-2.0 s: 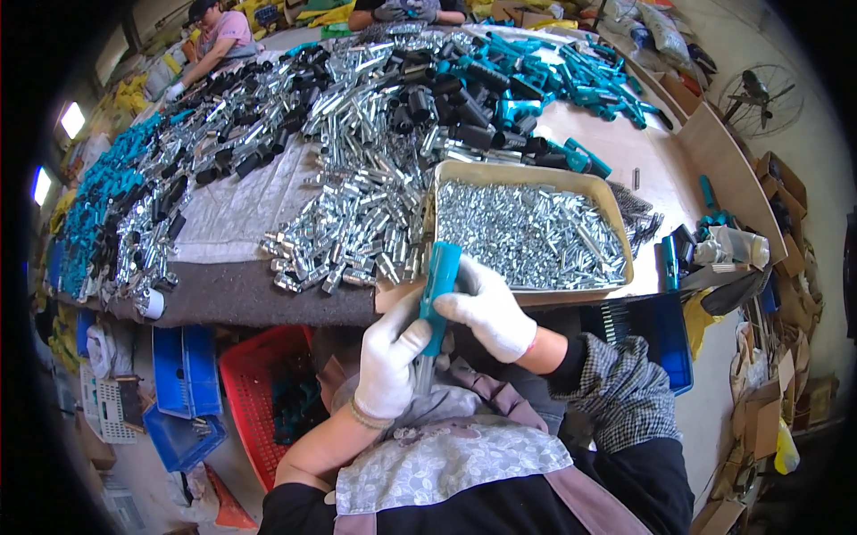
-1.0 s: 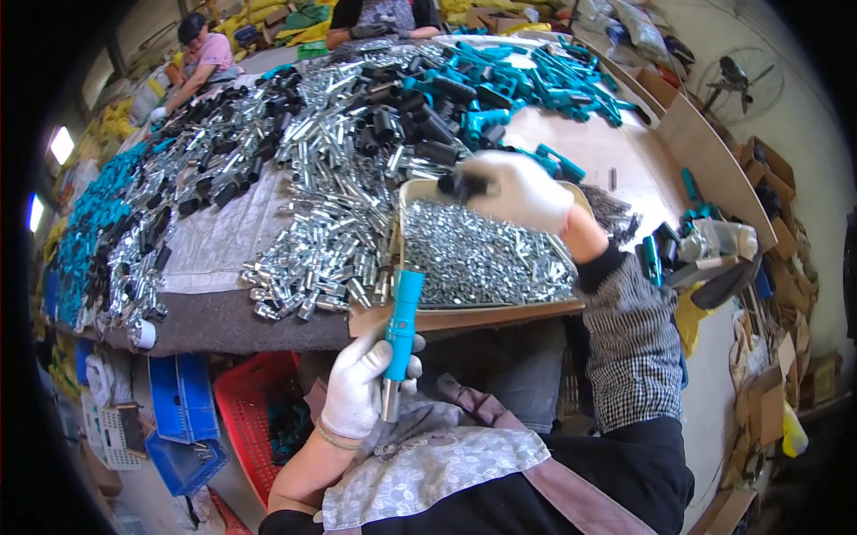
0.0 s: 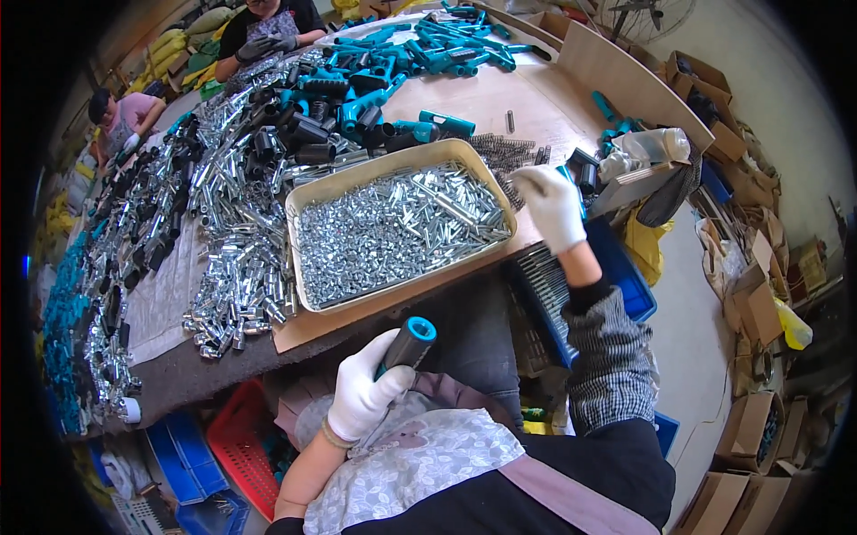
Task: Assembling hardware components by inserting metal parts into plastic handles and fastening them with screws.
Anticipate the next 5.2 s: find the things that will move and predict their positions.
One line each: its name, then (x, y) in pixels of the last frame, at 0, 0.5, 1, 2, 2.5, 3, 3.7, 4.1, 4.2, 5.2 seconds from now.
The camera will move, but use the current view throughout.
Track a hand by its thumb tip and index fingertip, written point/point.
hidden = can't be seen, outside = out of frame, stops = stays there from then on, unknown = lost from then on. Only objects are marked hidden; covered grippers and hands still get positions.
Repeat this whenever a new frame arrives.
teal plastic barrel with metal tube: (399, 361) (402, 360) (386, 361) (387, 357) (383, 354) (365, 359) (341, 363) (315, 380) (310, 392) (327, 454)
black plastic grip sleeve: (407, 348) (410, 345) (395, 346) (396, 342) (392, 339) (383, 342) (355, 346) (327, 361) (322, 373) (350, 438)
dark coil spring: hidden hidden (477, 187) (476, 170) (473, 170) (444, 213) (384, 307) (349, 327) (342, 337) hidden
teal pistol-grip handle: (411, 131) (411, 131) (411, 131) (411, 131) (411, 131) (411, 131) (424, 112) (396, 273) (390, 286) (387, 359)
left hand: (415, 370)/(412, 341) (418, 370)/(412, 338) (403, 371)/(398, 337) (407, 368)/(396, 334) (402, 363)/(393, 328) (398, 366)/(370, 317) (376, 374)/(347, 325) (341, 393)/(315, 347) (338, 402)/(310, 356) (338, 455)/(361, 425)
right hand: (512, 191)/(508, 182) (504, 165)/(501, 155) (468, 194)/(471, 184) (484, 173)/(487, 170) (475, 171)/(488, 162) (377, 310)/(378, 300) (437, 121)/(441, 108) (440, 299)/(424, 255) (435, 314)/(417, 270) (401, 415)/(367, 424)

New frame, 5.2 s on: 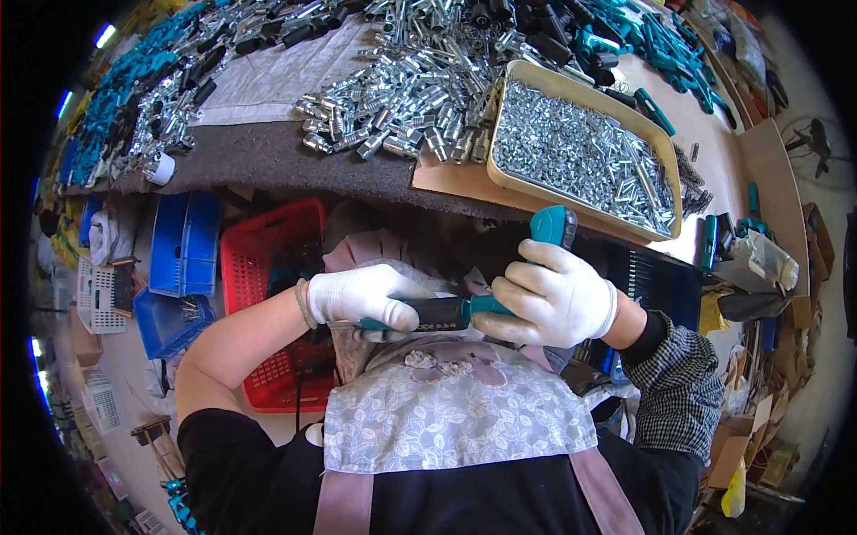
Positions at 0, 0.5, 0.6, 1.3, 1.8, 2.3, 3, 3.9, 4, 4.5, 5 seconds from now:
teal plastic barrel with metal tube: (395, 318) (409, 315) (381, 259) (396, 315) (406, 308) (422, 270) (454, 259) (466, 282) stops
black plastic grip sleeve: (435, 314) (442, 315) (403, 249) (420, 315) (430, 301) (464, 301) hidden hidden hidden hidden hidden
teal pistol-grip handle: (542, 261) (540, 309) (491, 218) (511, 311) (504, 282) (505, 330) (542, 287) (560, 297) (562, 297) (566, 295) (570, 292)
silver metal nozzle: hidden hidden hidden hidden hidden hidden (389, 211) (402, 259) stops
left hand: (422, 326)/(445, 307) (415, 322)/(421, 287) (410, 294)/(405, 262) (409, 306)/(414, 287) (415, 306)/(413, 291) (389, 175)/(385, 150) (384, 207)/(390, 184) (400, 275)/(412, 256) (397, 274)/(405, 243) (402, 275)/(420, 261) (419, 273)/(416, 250)
right hand: (513, 321)/(481, 311) (601, 231)/(546, 206) (568, 257)/(535, 226) (527, 254)/(500, 224) (496, 260)/(488, 252) (436, 289)/(427, 279) (443, 278)/(443, 228) (443, 291)/(449, 265) (444, 289)/(451, 265) (447, 291)/(455, 264) (449, 294)/(456, 266)

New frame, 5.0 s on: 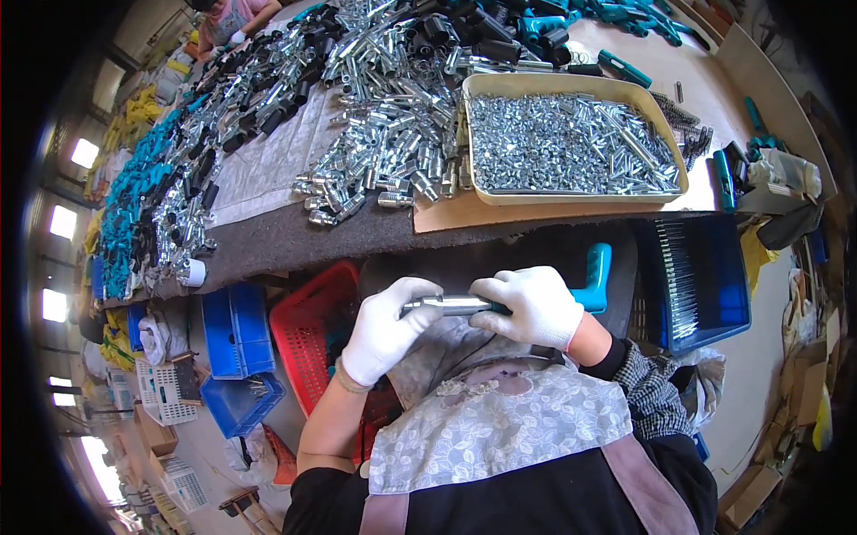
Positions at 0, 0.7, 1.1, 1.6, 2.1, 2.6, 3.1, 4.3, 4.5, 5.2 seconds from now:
teal plastic barrel with metal tube: (493, 306) (500, 272) hidden hidden hidden (361, 285) hidden hidden hidden hidden
teal pistol-grip handle: (593, 286) (470, 308) (489, 318) (501, 298) (425, 305) (309, 313) hidden hidden hidden hidden
slotted silver metal tube: hidden hidden hidden hidden hidden hidden hidden hidden (335, 89) (379, 196)
left hand: (441, 312)/(435, 291) (461, 323)/(462, 283) (490, 323)/(484, 299) (503, 305)/(495, 287) (502, 301)/(497, 298) (323, 341)/(310, 306) (367, 352)/(356, 336) (402, 109)/(403, 97) (342, 79)/(337, 75) (365, 238)/(389, 190)
right hand: (478, 322)/(479, 293) (523, 263)/(520, 267) (503, 284)/(505, 282) (492, 286)/(495, 276) (485, 272)/(487, 261) (548, 250)/(539, 253) (516, 279)/(509, 281) (483, 52)/(476, 56) (505, 56)/(499, 61) (511, 55)/(512, 51)

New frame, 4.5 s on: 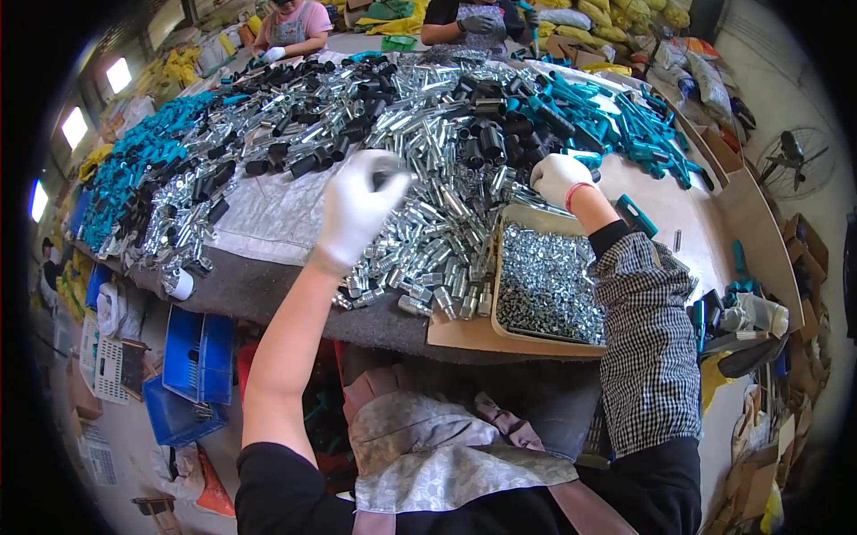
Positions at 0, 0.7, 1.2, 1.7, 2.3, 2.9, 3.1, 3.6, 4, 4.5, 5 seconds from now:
slotted silver metal tube: (391, 179) (418, 315) (471, 340) (495, 372) (474, 360) (510, 426) (525, 429) (516, 423) stops
dark coil spring: hidden (552, 200) hidden hidden (537, 370) (546, 415) (549, 429) (542, 420) stops
left hand: (402, 173)/(397, 164) (400, 353)/(424, 307) (494, 377)/(490, 353) (493, 402)/(505, 333) (459, 353)/(433, 300) (516, 438)/(528, 415) (521, 441)/(527, 422) (514, 436)/(515, 417) stops
right hand: (540, 186)/(533, 187) (550, 191)/(551, 186) (468, 393)/(483, 342) (495, 386)/(509, 322) (553, 380)/(555, 361) (525, 423)/(515, 408) (612, 397)/(611, 390) (633, 448)/(628, 444) (644, 444)/(641, 442) (633, 445)/(635, 445) (641, 451)/(641, 447)

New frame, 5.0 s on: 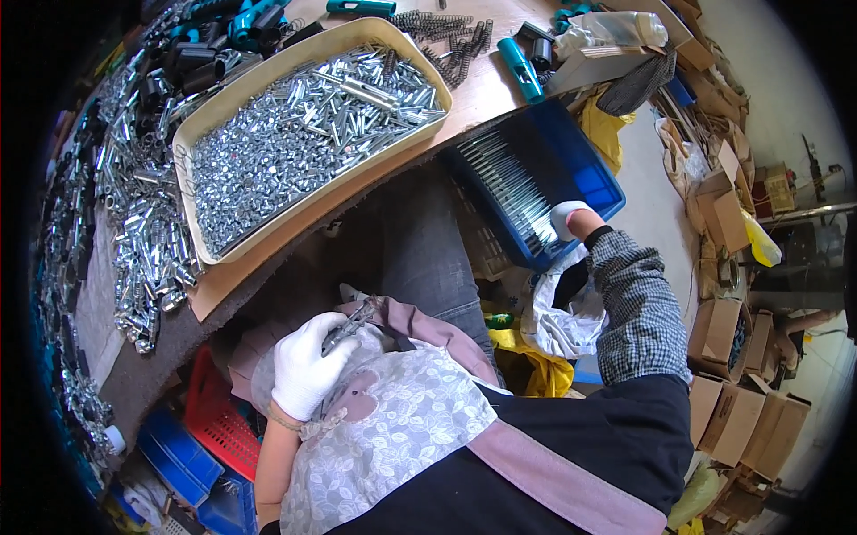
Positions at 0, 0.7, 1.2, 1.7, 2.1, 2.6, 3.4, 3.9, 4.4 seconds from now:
slotted silver metal tube: (343, 330) (254, 330) (248, 355) (252, 356) (261, 371) (291, 373) (291, 359) (293, 364) (301, 355)
dark coil spring: (371, 304) (260, 280) (247, 312) (249, 313) (267, 326) (308, 339) (307, 324) (317, 326) (323, 320)
thin metal firing pin rod: hidden (307, 324) (301, 356) (291, 365) (314, 288) (321, 325) (315, 320) (320, 322) (329, 314)
left hand: (353, 344)/(340, 323) (275, 351)/(249, 322) (254, 374)/(248, 353) (261, 376)/(245, 356) (275, 383)/(253, 364) (301, 384)/(283, 366) (299, 373)/(282, 355) (300, 374)/(284, 357) (307, 369)/(291, 350)
right hand: (561, 231)/(560, 226) (311, 331)/(297, 317) (312, 367)/(300, 353) (311, 371)/(308, 361) (334, 281)/(330, 275) (323, 342)/(318, 326) (341, 338)/(321, 318) (348, 311)/(327, 296) (517, 79)/(533, 79)

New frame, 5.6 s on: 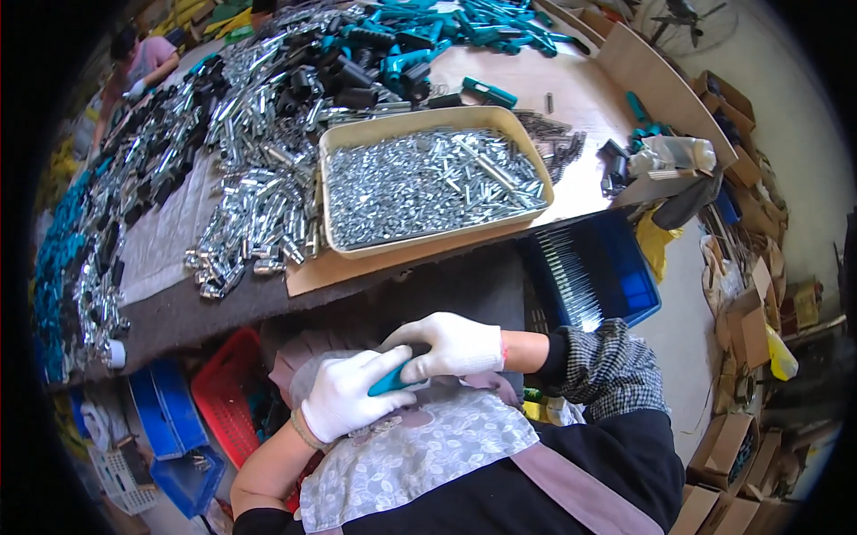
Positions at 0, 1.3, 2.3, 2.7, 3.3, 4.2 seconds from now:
teal slotted plastic barrel: (398, 377) (397, 346) (387, 357) (394, 357) (396, 350) (387, 326)
left hand: (409, 397)/(404, 351) (401, 365)/(394, 330) (393, 374)/(385, 344) (390, 381)/(389, 344) (378, 383)/(374, 341) (376, 360)/(372, 318)
right hand: (406, 373)/(393, 343) (429, 327)/(423, 323) (414, 351)/(412, 338) (415, 368)/(414, 352) (413, 364)/(418, 340) (401, 215)/(399, 213)

